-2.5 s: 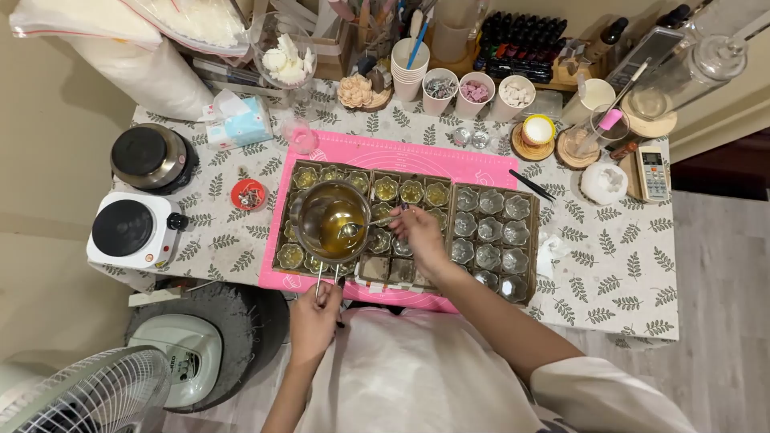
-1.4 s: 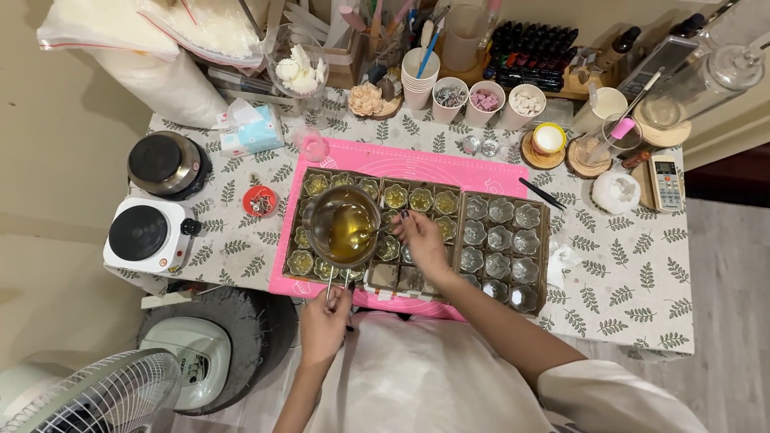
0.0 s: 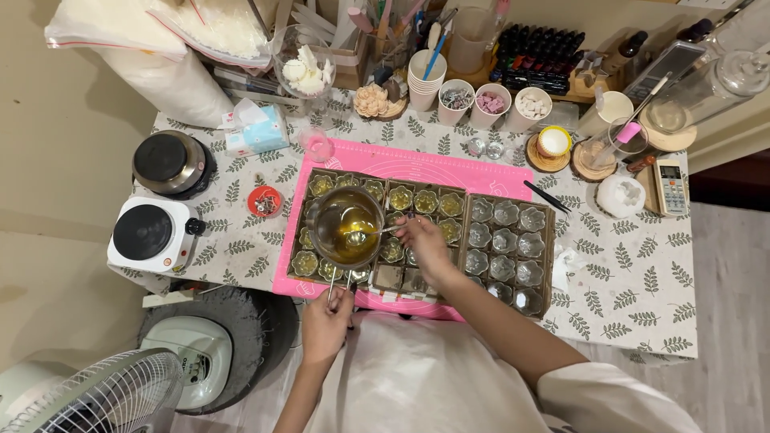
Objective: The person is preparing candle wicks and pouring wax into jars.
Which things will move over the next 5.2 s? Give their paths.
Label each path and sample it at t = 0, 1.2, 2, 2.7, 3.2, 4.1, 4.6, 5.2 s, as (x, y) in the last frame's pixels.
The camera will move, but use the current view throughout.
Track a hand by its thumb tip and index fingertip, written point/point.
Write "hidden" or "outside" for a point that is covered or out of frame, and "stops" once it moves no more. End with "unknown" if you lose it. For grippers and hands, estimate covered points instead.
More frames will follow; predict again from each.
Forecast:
metal spoon: (384, 231) (384, 235) (418, 239) (399, 233) (416, 244) (390, 226) (418, 246) (389, 223)
right hand: (411, 220)/(398, 225) (413, 225)/(400, 228) (441, 237)/(428, 235) (430, 224)/(416, 227) (435, 243)/(425, 243) (423, 217)/(409, 220) (445, 241)/(431, 244) (411, 220)/(399, 221)

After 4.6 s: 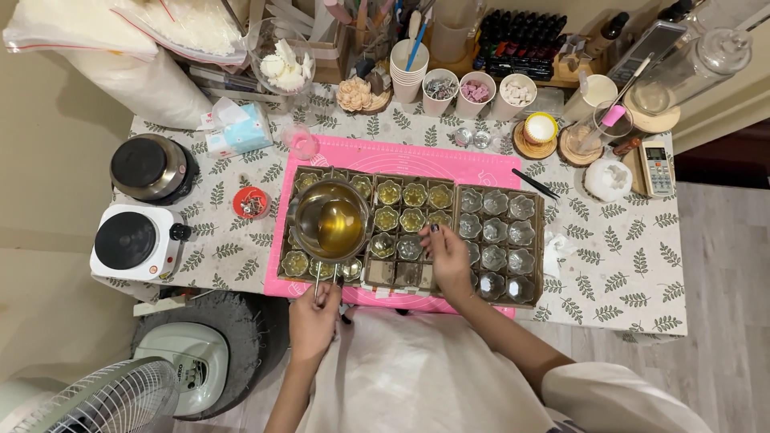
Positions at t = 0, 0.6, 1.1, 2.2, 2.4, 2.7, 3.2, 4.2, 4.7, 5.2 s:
steel melting pot with wire handle: (331, 221) (334, 221) (329, 222) (342, 224) (335, 223) (325, 223) (342, 221) (355, 214) (361, 218) (362, 216)
metal spoon: (408, 238) (378, 216) (388, 224) (375, 226) (383, 224) (407, 232) (400, 222) (435, 238) (412, 221) (400, 223)
left hand: (336, 287)/(337, 302) (339, 287)/(340, 297) (336, 288)/(337, 298) (345, 290)/(344, 301) (340, 290)/(338, 301) (333, 288)/(334, 306) (342, 289)/(343, 300) (352, 281)/(349, 291) stops
right hand: (435, 231)/(421, 235) (399, 212)/(387, 213) (422, 214)/(410, 216) (404, 215)/(391, 220) (415, 213)/(401, 217) (437, 223)/(423, 229) (426, 222)/(413, 221) (470, 231)/(455, 234) (438, 223)/(426, 222) (433, 216)/(419, 218)

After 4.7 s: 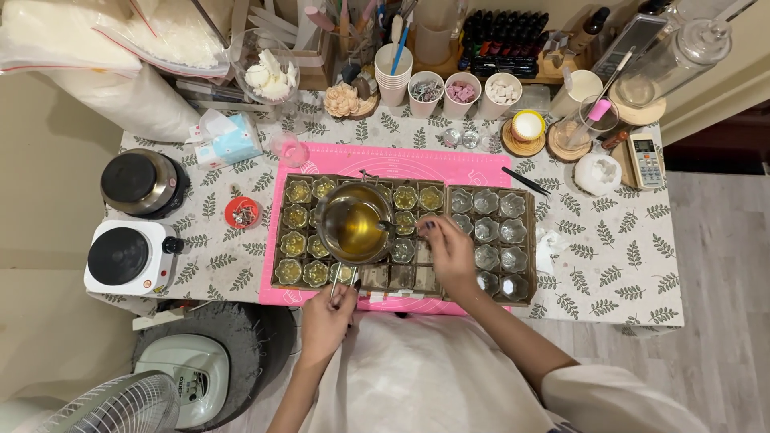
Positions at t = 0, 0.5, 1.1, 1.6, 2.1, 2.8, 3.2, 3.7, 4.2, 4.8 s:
metal spoon: (405, 225) (395, 227) (426, 244) (400, 226) (421, 232) (403, 221) (400, 229) (430, 243) (404, 219) (421, 235)
right hand: (431, 226)/(419, 225) (427, 218)/(413, 221) (447, 240)/(439, 241) (423, 217)/(411, 221) (456, 222)/(442, 226) (426, 219)/(415, 217) (433, 222)/(419, 225) (462, 240)/(449, 241) (427, 218)/(416, 217) (456, 226)/(441, 230)

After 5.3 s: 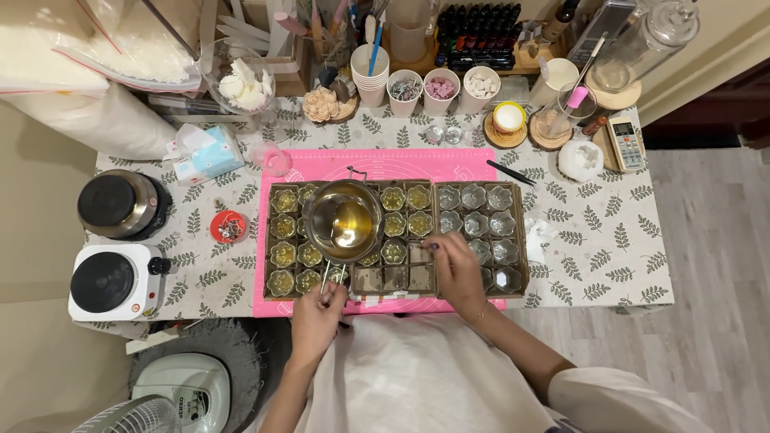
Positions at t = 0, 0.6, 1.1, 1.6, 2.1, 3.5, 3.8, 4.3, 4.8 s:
metal spoon: (416, 245) (384, 226) (417, 240) (385, 219) (390, 232) (402, 233) (417, 245) (389, 222) (404, 235)
right hand: (437, 245)/(428, 244) (414, 214)/(401, 219) (445, 234)/(432, 237) (409, 216)/(398, 213) (423, 223)/(410, 226) (436, 222)/(423, 226) (444, 239)/(433, 240) (415, 220)/(403, 220) (439, 225)/(425, 229)

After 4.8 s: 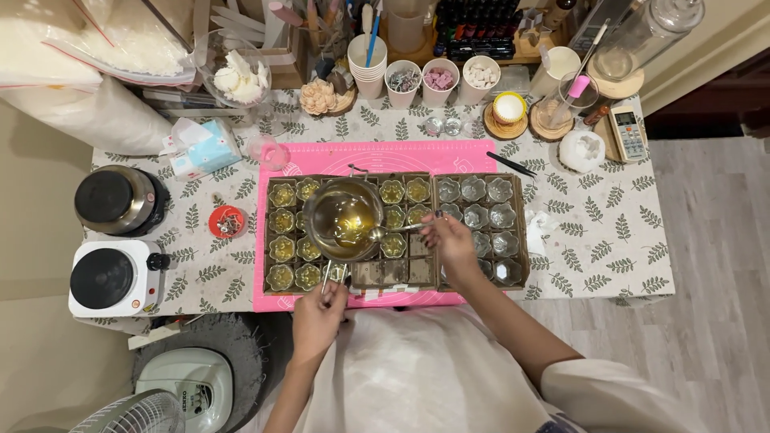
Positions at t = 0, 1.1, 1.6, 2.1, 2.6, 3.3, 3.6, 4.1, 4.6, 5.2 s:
steel melting pot with wire handle: (344, 220) (364, 211) (348, 201) stops
metal spoon: (403, 229) (396, 219) (444, 215) (433, 202) (385, 211) (440, 213) (398, 199) (392, 203) (415, 203) (387, 206)
left hand: (344, 288)/(341, 295) (350, 277)/(346, 286) (339, 267)/(336, 277) (341, 268)/(338, 278) (345, 267)/(342, 275) (345, 263)/(337, 277) (346, 264)/(340, 276) (344, 264)/(342, 275) stops
right hand: (438, 218)/(425, 222) (431, 210)/(418, 214) (481, 217)/(467, 216) (457, 208)/(445, 204) (417, 204)/(404, 207) (464, 217)/(453, 214) (423, 199)/(411, 196) (425, 196)/(412, 199) (436, 209)/(427, 207) (417, 199)/(403, 202)

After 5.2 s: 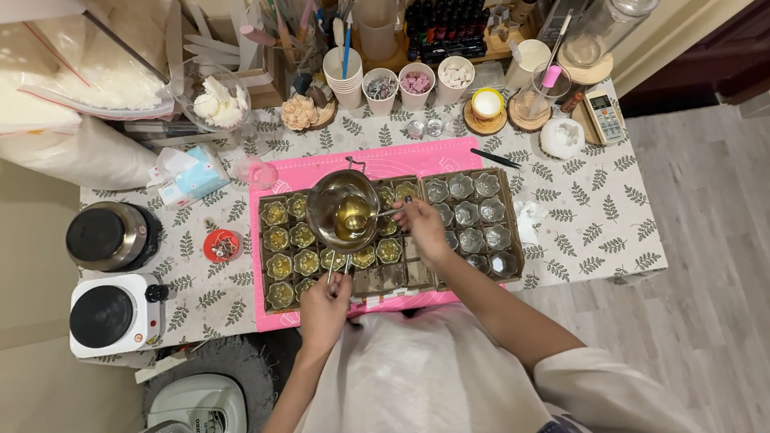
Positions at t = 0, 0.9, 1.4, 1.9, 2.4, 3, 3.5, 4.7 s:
steel melting pot with wire handle: (344, 210) (338, 213) (349, 223) (328, 241) (338, 231) (392, 194) (383, 187) (402, 180)
metal spoon: (379, 214) (401, 208) (382, 230) (410, 242) (402, 231) (421, 200) (452, 175) (438, 182)
left hand: (347, 278)/(346, 285) (343, 279)/(340, 293) (348, 291)/(344, 298) (330, 309)/(324, 324) (340, 301)/(341, 310) (393, 263)/(393, 274) (404, 250)/(402, 263) (420, 241)/(419, 253)
right hand: (408, 203)/(394, 208) (429, 201)/(416, 203) (410, 221)/(397, 223) (445, 235)/(431, 236) (437, 225)/(422, 225) (449, 186)/(437, 193) (485, 160)/(473, 165) (466, 167)/(454, 173)

